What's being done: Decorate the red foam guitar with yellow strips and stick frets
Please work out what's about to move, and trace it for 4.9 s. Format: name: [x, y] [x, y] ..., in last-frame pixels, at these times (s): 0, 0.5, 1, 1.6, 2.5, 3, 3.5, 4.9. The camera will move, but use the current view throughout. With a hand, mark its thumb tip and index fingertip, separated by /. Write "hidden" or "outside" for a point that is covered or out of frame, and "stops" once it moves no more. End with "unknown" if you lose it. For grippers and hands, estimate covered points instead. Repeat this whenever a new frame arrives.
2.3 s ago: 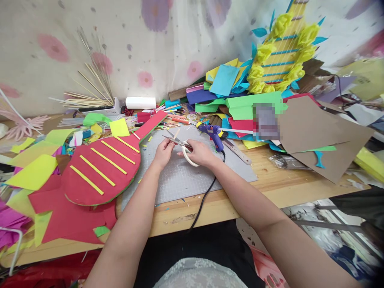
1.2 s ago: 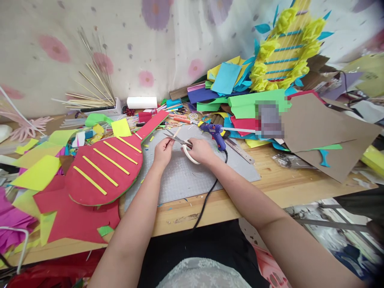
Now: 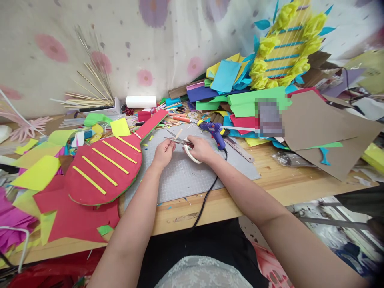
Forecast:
white-handled scissors: [185, 146] [185, 146] [186, 146] [184, 145] [185, 145] [185, 146] [188, 146] [189, 155]
thin wooden stick: [177, 136] [177, 136] [177, 136] [175, 134] [177, 135] [176, 136] [163, 134] [171, 140]
left hand: [174, 141]/[174, 150] [174, 142]/[176, 147] [175, 142]/[173, 151] [172, 140]/[172, 147] [174, 140]/[174, 146] [175, 140]/[176, 144] [163, 137]/[166, 140] [168, 143]/[169, 146]
right hand: [185, 148]/[187, 146] [186, 148]/[189, 148] [186, 149]/[187, 146] [185, 147]/[187, 145] [185, 147]/[188, 146] [185, 148]/[188, 147] [190, 151]/[192, 144] [175, 139]/[173, 142]

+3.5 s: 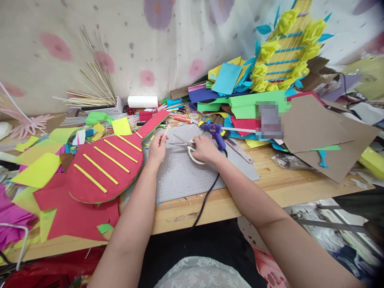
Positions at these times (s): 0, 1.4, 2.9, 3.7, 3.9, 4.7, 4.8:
white-handled scissors: [189, 146] [190, 155] [190, 153] [183, 144] [182, 146] stops
thin wooden stick: [165, 134] [172, 140] [162, 142] [166, 141] stops
left hand: [165, 137]/[168, 140] [169, 143]/[170, 146] [168, 136]/[168, 138] [170, 141]/[171, 142] [171, 142]/[172, 142] [171, 142]/[173, 147] [171, 143]/[173, 148]
right hand: [191, 151]/[193, 144] [177, 139]/[175, 142] [193, 159]/[196, 147] [179, 151]/[186, 146] [178, 153]/[185, 148] [180, 154]/[187, 150] [180, 155]/[187, 151]

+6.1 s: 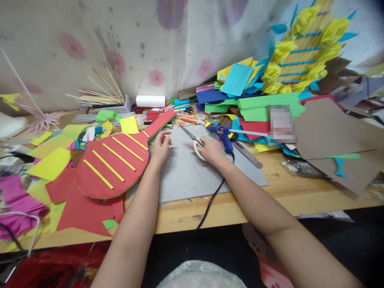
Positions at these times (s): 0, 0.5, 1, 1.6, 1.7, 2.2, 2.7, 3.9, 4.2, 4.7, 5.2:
red foam guitar with yellow strips: [114, 163] [114, 163] [114, 163] [114, 163] [114, 163] [114, 163] [110, 164] [105, 166] stops
thin wooden stick: [166, 136] [165, 142] [165, 141] [172, 139] [173, 131] [168, 127] [170, 126] [168, 130] [168, 130] [168, 130] [172, 130]
short wooden stick piece: hidden hidden [158, 136] [164, 142] [165, 143] [169, 150] [174, 157] stops
left hand: [169, 137]/[171, 136] [163, 137]/[164, 137] [161, 135]/[157, 134] [163, 142]/[161, 138] [163, 141]/[162, 138] [166, 137]/[166, 130] [161, 136]/[155, 128] [159, 143]/[156, 133] [159, 143]/[156, 133] [159, 143]/[155, 133] [170, 132]/[168, 122]
right hand: [191, 145]/[199, 146] [200, 146]/[204, 139] [190, 145]/[191, 143] [175, 138]/[176, 137] [176, 134]/[176, 136] [170, 131]/[173, 133] [172, 131]/[173, 132] [170, 134]/[171, 136] [170, 134]/[171, 136] [170, 134]/[171, 136] [176, 132]/[178, 133]

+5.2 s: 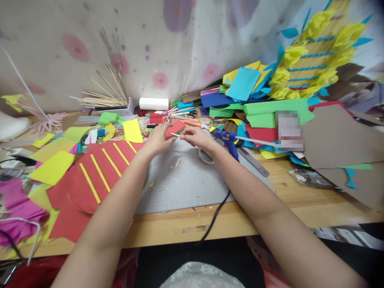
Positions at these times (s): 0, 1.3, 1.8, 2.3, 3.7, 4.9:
white-handled scissors: [205, 153] [205, 153] [202, 147] [202, 145] [191, 153] [192, 152]
thin wooden stick: [176, 135] [185, 147] [170, 137] [170, 137] [178, 141] [181, 143]
left hand: [175, 137]/[173, 126] [181, 150]/[180, 154] [170, 141]/[169, 146] [171, 140]/[170, 145] [179, 144]/[179, 148] [180, 147]/[180, 152]
right hand: [181, 137]/[182, 139] [192, 149]/[192, 146] [202, 154]/[209, 146] [197, 149]/[202, 145] [188, 155]/[192, 156] [191, 154]/[194, 155]

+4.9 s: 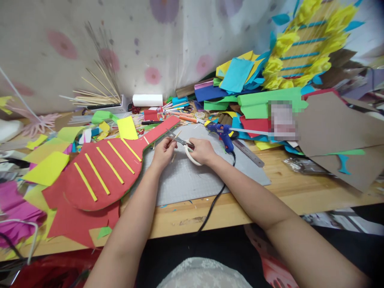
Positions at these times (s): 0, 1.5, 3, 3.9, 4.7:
left hand: [175, 142]/[175, 147] [177, 145]/[175, 153] [178, 143]/[179, 148] [175, 139]/[175, 145] [169, 138]/[173, 139]
right hand: [186, 149]/[189, 150] [187, 151]/[187, 148] [186, 151]/[189, 149] [171, 129]/[174, 139] [181, 127]/[180, 125]

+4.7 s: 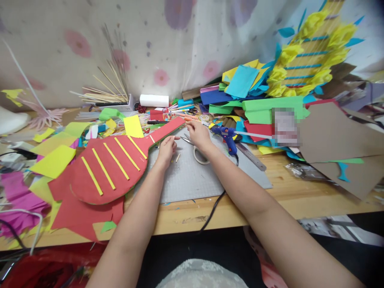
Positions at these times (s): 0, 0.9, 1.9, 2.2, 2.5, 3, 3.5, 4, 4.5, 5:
white-handled scissors: [196, 148] [200, 138] [191, 148] [192, 148] [194, 148] [196, 145] [200, 142] [199, 144] [195, 148] [193, 148]
thin wooden stick: [176, 138] [177, 138] [177, 142] [177, 143] [180, 144] [181, 145] [176, 138] [177, 141] stops
left hand: [175, 137]/[178, 139] [178, 139]/[179, 139] [180, 143]/[179, 144] [180, 143]/[179, 148] [182, 146]/[180, 151] [184, 143]/[184, 146] [178, 138]/[177, 139] [177, 141]/[177, 140] [183, 144]/[180, 144] [184, 141]/[181, 142]
right hand: [187, 127]/[186, 126] [199, 145]/[202, 140] [188, 154]/[194, 151] [190, 153]/[197, 153] [190, 153]/[194, 149] [189, 148]/[197, 148] [193, 146]/[202, 145] [192, 149]/[200, 147] [188, 154]/[195, 151] [186, 153]/[194, 151]

